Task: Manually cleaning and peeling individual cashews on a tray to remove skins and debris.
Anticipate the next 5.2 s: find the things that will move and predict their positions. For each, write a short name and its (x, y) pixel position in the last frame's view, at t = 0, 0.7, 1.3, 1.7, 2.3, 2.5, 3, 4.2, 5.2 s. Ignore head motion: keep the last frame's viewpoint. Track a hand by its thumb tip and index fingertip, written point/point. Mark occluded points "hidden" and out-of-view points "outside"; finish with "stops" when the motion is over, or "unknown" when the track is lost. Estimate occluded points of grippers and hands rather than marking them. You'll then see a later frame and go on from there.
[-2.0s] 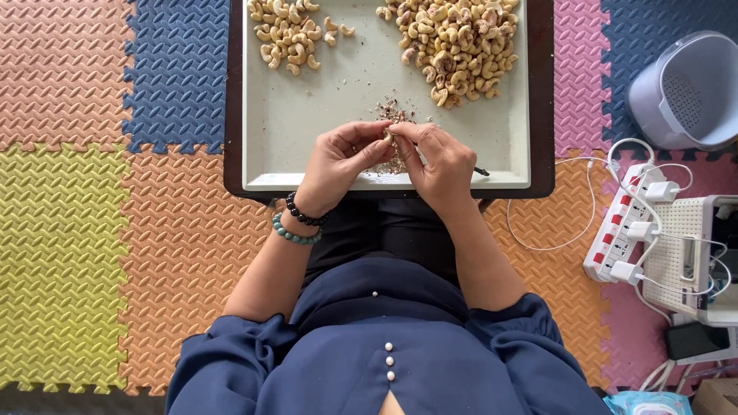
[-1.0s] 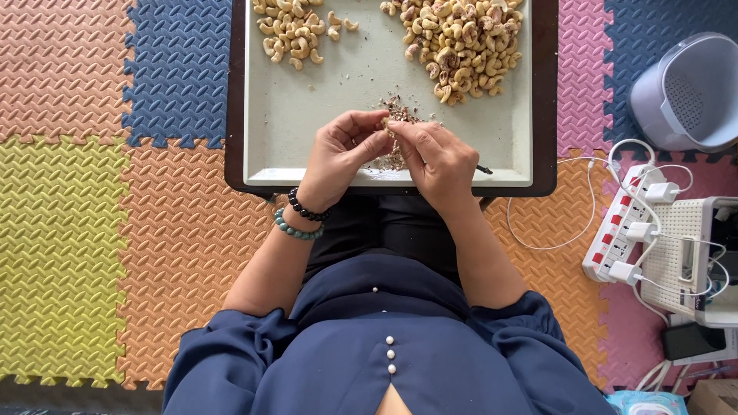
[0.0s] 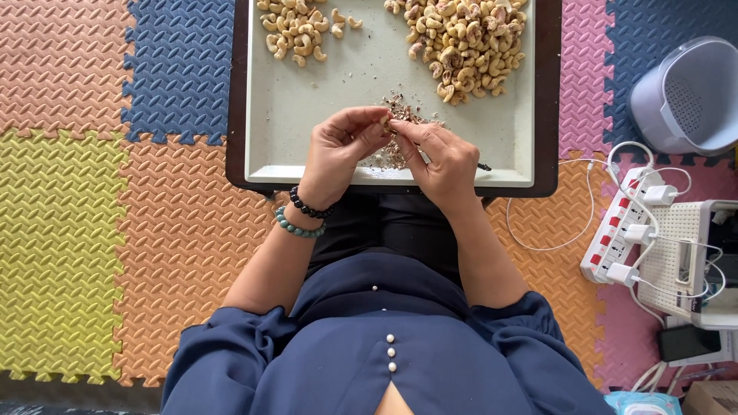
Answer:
cashew nut: (385, 121) (390, 123) (391, 124) (390, 130) (391, 121) (391, 121) (391, 120) (389, 119) (370, 87)
small black peeling knife: (483, 167) (482, 166) (484, 166) (487, 168) (487, 172) (485, 169) (484, 169) (488, 174) (500, 132)
left hand: (380, 126)/(381, 109) (386, 135)/(385, 112) (387, 134)/(387, 113) (390, 134)/(389, 119) (381, 125)/(388, 109) (381, 124)/(388, 107) (385, 126)/(392, 112) (381, 120)/(389, 109) (407, 41)/(403, 45)
right hand: (397, 135)/(391, 126) (395, 133)/(395, 123) (397, 132)/(395, 120) (396, 131)/(391, 121) (412, 127)/(404, 113) (403, 132)/(398, 118) (404, 130)/(397, 120) (413, 124)/(406, 116) (491, 111)/(491, 97)

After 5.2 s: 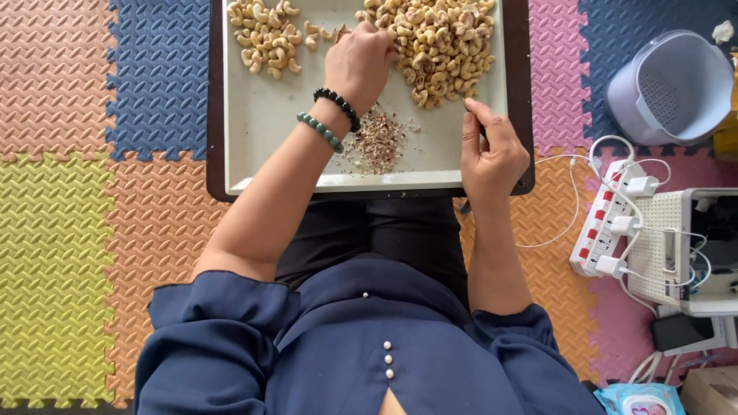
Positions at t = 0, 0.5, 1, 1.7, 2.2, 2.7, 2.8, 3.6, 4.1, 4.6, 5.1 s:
cashew nut: (350, 100) (338, 84) stops
cashew nut with brown skin patches: hidden (383, 98) (375, 122) (379, 125) (382, 128) (382, 127) (381, 128) (375, 127) (378, 126) stops
small black peeling knife: (482, 136) (484, 171) (466, 167) (472, 167) (470, 166) (471, 165) (471, 166) stops
left hand: (389, 51)/(385, 55) (387, 114)/(388, 81) (372, 132)/(372, 107) (375, 130)/(378, 118) (381, 135)/(375, 111) (379, 132)/(377, 122) (385, 136)/(379, 120) (374, 136)/(371, 111) (375, 139)/(375, 115) stops
right hand: (471, 115)/(471, 103) (411, 117)/(411, 100) (378, 129)/(375, 121) (385, 130)/(378, 116) (390, 128)/(383, 113) (387, 131)/(379, 119) (385, 131)/(379, 120) (394, 132)/(385, 119) (388, 139)/(380, 122) (388, 139)/(381, 127) (388, 136)/(382, 133)

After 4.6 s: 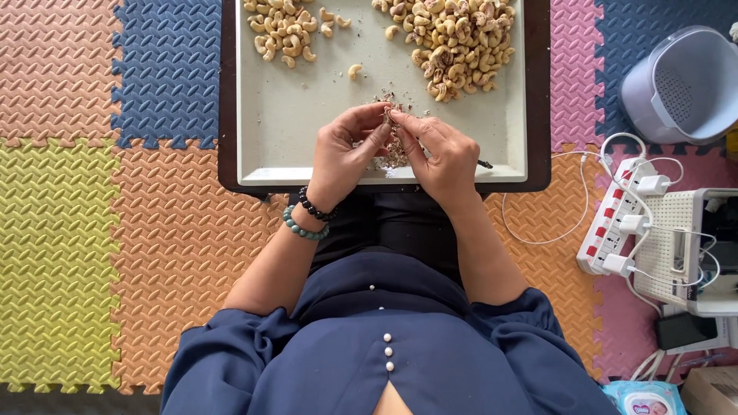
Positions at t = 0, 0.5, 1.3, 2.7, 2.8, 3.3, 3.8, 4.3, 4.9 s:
cashew nut with brown skin patches: (389, 118) (390, 121) (392, 124) (388, 119) (390, 117) (391, 126) (392, 125) (392, 130) (392, 133)
left hand: (386, 126)/(383, 104) (388, 129)/(385, 109) (391, 134)/(388, 113) (384, 128)/(384, 109) (384, 127)/(386, 108) (389, 134)/(391, 115) (383, 133)/(390, 113) (386, 138)/(392, 118) (388, 139)/(391, 124)

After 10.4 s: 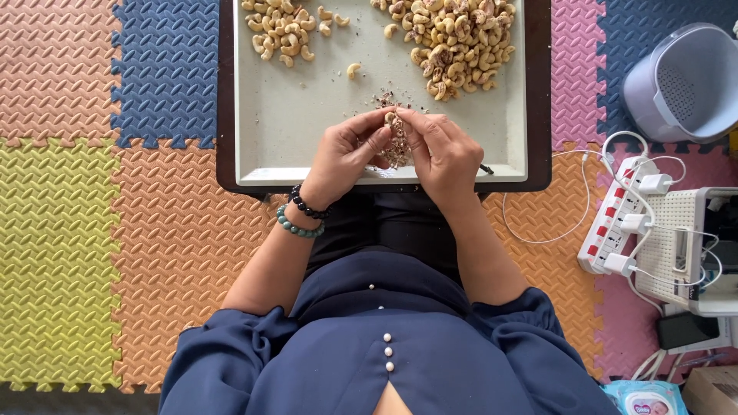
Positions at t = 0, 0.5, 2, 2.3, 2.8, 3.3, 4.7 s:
left hand: (385, 130)/(390, 107) (387, 131)/(390, 102) (388, 131)/(394, 111) (385, 125)/(395, 112) (377, 116)/(385, 102) (386, 126)/(387, 105) (389, 127)/(387, 108)

